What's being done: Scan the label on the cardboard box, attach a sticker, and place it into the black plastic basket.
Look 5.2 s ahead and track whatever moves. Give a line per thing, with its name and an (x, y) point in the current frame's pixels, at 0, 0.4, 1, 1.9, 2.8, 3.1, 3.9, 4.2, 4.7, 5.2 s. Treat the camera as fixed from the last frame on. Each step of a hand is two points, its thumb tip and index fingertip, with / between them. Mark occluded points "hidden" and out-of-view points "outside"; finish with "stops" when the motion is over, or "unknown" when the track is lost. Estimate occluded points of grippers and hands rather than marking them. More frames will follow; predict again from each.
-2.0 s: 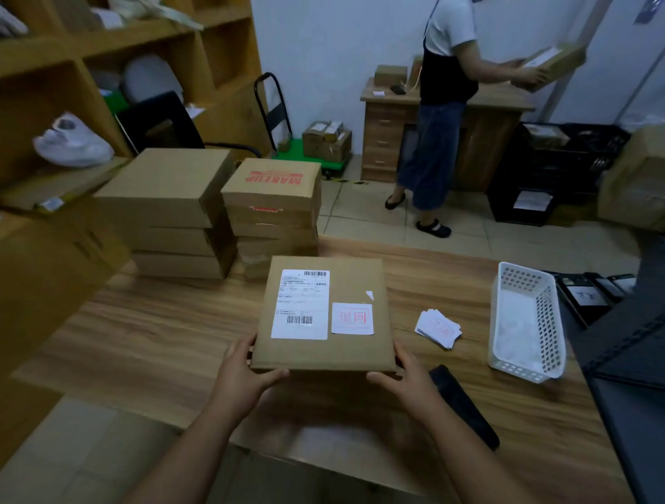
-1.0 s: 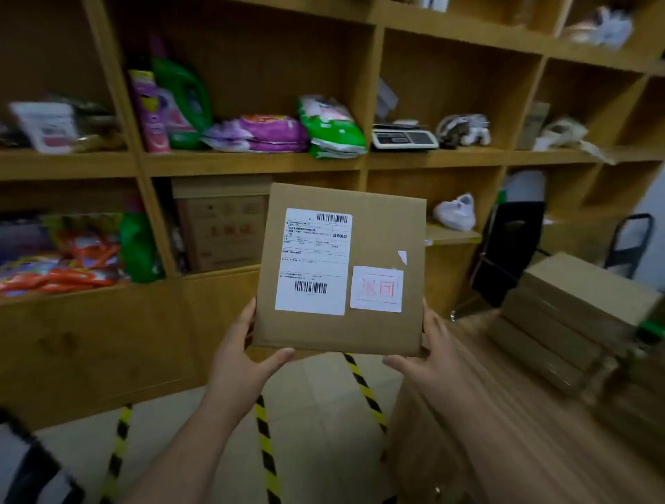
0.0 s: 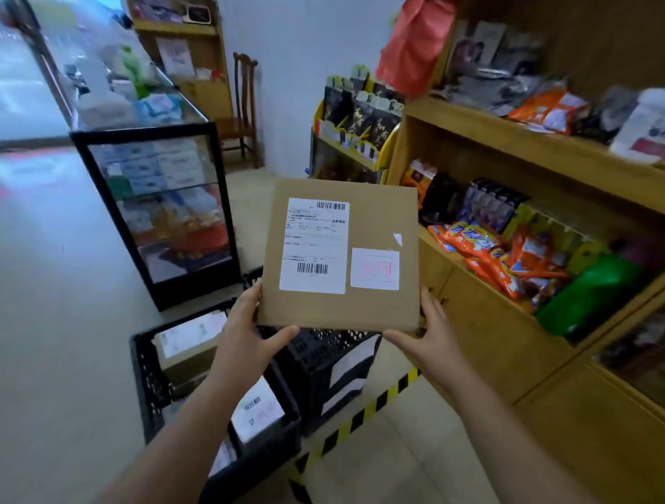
flat square cardboard box with label and red-stamped sticker: (341, 256) (329, 249) (313, 270) (305, 304) (298, 319) (296, 314) (307, 294) (307, 294) hidden hidden
left hand: (295, 328)/(267, 277) (303, 291)/(276, 261) (311, 295)/(284, 287) (305, 322)/(285, 320) (299, 343)/(281, 347) (296, 336)/(279, 341) (302, 279)/(289, 274) (327, 234)/(319, 223) (554, 300)/(557, 286) unknown
right hand: (383, 330)/(409, 277) (364, 284)/(379, 253) (346, 278)/(346, 266) (333, 311)/(335, 299) (326, 330)/(328, 314) (323, 326)/(326, 312) (326, 283)/(322, 274) (345, 237)/(345, 227) (593, 338)/(629, 336) unknown

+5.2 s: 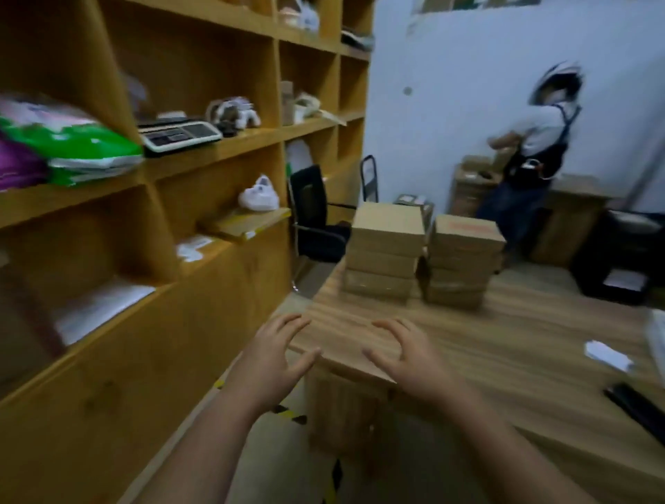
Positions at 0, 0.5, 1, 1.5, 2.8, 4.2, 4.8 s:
small MAKEUP cardboard box with handwritten label: (467, 238) (467, 238) (467, 238) (468, 232) (501, 318) (530, 313) (529, 314)
left hand: (321, 345)/(312, 311) (433, 285)/(426, 266) (458, 232)/(454, 220) (463, 233)/(452, 225) (482, 324)/(473, 301) (534, 325)/(507, 306) (528, 326)/(504, 310)
right hand: (365, 346)/(369, 317) (457, 291)/(462, 279) (485, 239)/(494, 233) (494, 238)/(499, 231) (540, 351)/(544, 332) (579, 316)/(573, 322) (624, 383)/(626, 371)

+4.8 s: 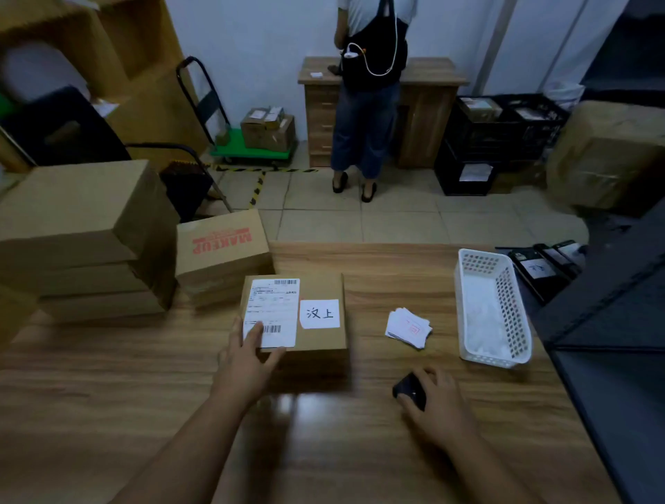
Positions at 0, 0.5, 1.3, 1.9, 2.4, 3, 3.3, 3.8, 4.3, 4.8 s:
black handheld scanner: (418, 396) (418, 395) (321, 335) (396, 337) (412, 397) (417, 409) stops
white sticker with red stamp: hidden hidden hidden hidden (406, 326) (406, 326) (407, 330) (410, 327) (314, 326) (286, 301)
left hand: (281, 346)/(258, 321) (284, 346)/(258, 321) (260, 361)/(248, 336) (312, 338)/(302, 314) (327, 339)/(312, 321) (329, 338)/(314, 314) (327, 338)/(313, 315) (329, 339)/(314, 317) (295, 322)/(294, 310) (264, 300)/(258, 292)
right hand: (399, 392)/(409, 361) (412, 418)/(417, 374) (315, 356)/(312, 322) (385, 361)/(396, 319) (406, 418)/(414, 381) (407, 330)/(419, 320) (406, 334)/(421, 321) (424, 317)/(418, 320) (314, 308)/(306, 305) (303, 308)/(298, 305)

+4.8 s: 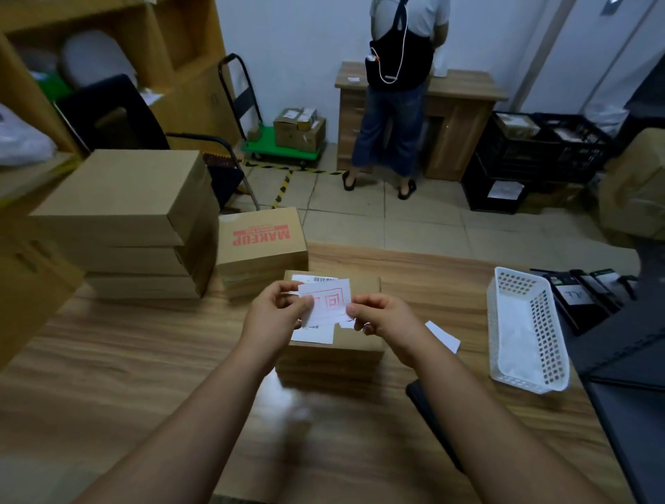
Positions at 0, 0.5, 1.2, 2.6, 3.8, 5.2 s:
white sticker with red stamp: (325, 300) (342, 288) (357, 292) (367, 286) (362, 260) (530, 289)
left hand: (309, 298)/(303, 289) (327, 284)/(320, 262) (351, 294)/(359, 285) (361, 294)/(369, 285) (344, 266)/(353, 254) (542, 294)/(556, 286)
right hand: (346, 310)/(342, 306) (364, 307)/(364, 307) (358, 292)/(357, 297) (364, 293)/(368, 297) (348, 263)/(346, 265) (542, 290)/(548, 294)

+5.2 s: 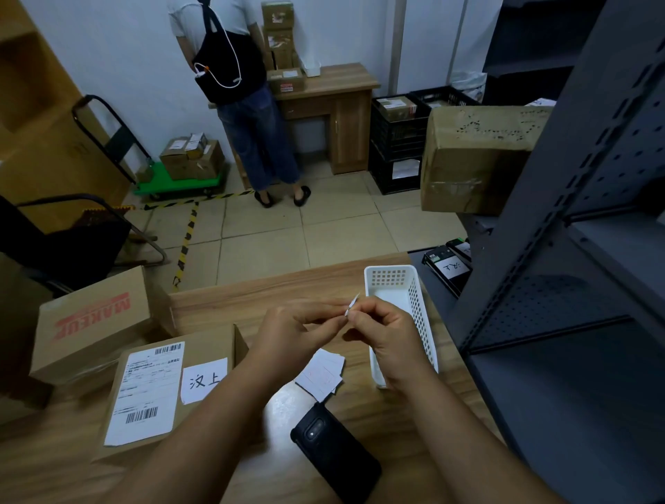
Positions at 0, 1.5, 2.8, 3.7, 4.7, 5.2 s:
white sticker with red stamp: hidden hidden hidden (147, 307) (345, 279) (163, 358)
translucent sticker backing paper: hidden hidden hidden (331, 308) (386, 341) (379, 345)
left hand: (343, 318)/(353, 306) (310, 319)/(317, 308) (302, 319)/(309, 308) (308, 301)/(313, 306) (323, 314)/(327, 318) (231, 360)/(226, 354)
right hand: (345, 313)/(344, 319) (317, 316)/(313, 321) (310, 316)/(305, 323) (336, 312)/(335, 313) (389, 323)/(393, 329) (267, 354)/(265, 358)

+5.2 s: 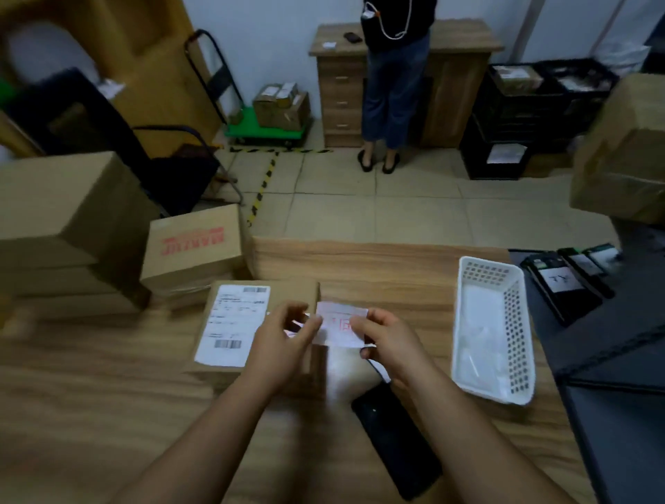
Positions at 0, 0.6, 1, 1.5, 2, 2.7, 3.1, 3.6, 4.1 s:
small MAKEUP cardboard box with handwritten label: (257, 329) (257, 329) (257, 329) (257, 329) (254, 331) (202, 300) outside hidden hidden
white sticker with red stamp: (341, 324) (117, 290) (150, 279) (138, 297) stops
left hand: (318, 320)/(314, 312) (242, 341)/(238, 321) (243, 344)/(241, 323) (240, 349)/(243, 331) (238, 355)/(237, 327) (154, 378)/(127, 318) outside unknown
right hand: (351, 323)/(348, 326) (299, 295)/(302, 293) (298, 288)/(302, 284) (282, 296)/(291, 277) (315, 325)/(314, 331) (246, 375)/(273, 314) outside unknown

